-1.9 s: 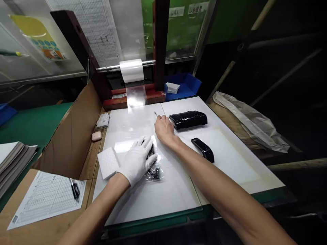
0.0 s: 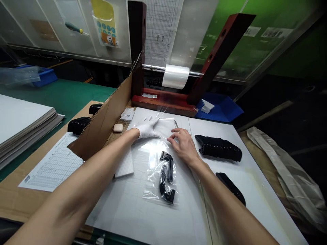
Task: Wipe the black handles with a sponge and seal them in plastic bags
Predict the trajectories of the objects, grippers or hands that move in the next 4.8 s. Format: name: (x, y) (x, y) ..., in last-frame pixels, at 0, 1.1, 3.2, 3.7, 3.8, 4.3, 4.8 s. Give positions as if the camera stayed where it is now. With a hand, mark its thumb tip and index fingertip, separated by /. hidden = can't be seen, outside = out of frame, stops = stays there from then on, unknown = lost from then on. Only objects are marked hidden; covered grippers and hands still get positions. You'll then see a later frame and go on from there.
utility knife: (176, 125) (180, 134) stops
black curved handle: (165, 188) (163, 186) outside hidden hidden hidden hidden
black curved handle: (169, 165) (169, 163) outside hidden hidden hidden hidden
clear plastic wrap: (161, 176) (167, 178) outside hidden hidden hidden hidden
black curved handle: (229, 189) (229, 189) (229, 189) (229, 189) (229, 189) (226, 195) (195, 220)
black curved handle: (234, 187) (234, 187) (234, 187) (234, 187) (234, 187) (229, 192) (230, 195)
left hand: (161, 128)/(161, 123) (172, 173)/(169, 170) outside unknown
right hand: (170, 138)/(172, 140) (184, 165)/(175, 156) unknown

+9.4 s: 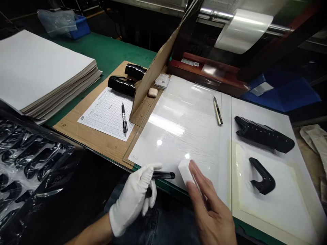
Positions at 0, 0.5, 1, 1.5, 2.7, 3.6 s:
white sponge: (187, 173) (171, 186) (171, 171) (177, 173) (190, 193) (178, 162)
black curved handle: (159, 176) (161, 191) (153, 165) (158, 189) (155, 196) (151, 179)
left hand: (154, 165)/(160, 165) (156, 168)/(161, 165) (152, 160)/(160, 167) (163, 174)/(165, 201) (182, 203)/(178, 193) (159, 179)/(162, 169)
right hand: (189, 181)/(186, 165) (180, 193)/(169, 180) (173, 183)/(177, 163) (181, 187)/(171, 171) (180, 222)/(175, 198) (167, 180)/(160, 163)

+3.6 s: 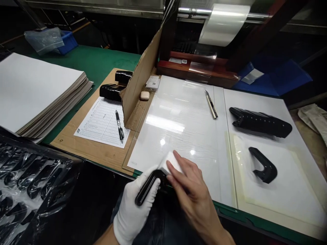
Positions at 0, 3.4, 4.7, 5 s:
white sponge: (171, 164) (165, 124) stops
black curved handle: (265, 165) (185, 179) (164, 202) (137, 175)
left hand: (158, 183)/(161, 171) (181, 191)/(203, 214) (150, 194)/(147, 171) (139, 179)/(140, 165)
right hand: (165, 182)/(155, 167) (236, 198)/(207, 191) (181, 198)/(179, 187) (159, 135)/(165, 119)

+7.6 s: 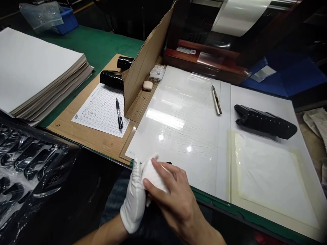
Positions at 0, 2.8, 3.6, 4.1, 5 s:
white sponge: (153, 177) hidden hidden hidden (168, 170)
black curved handle: (168, 164) hidden hidden hidden (145, 187)

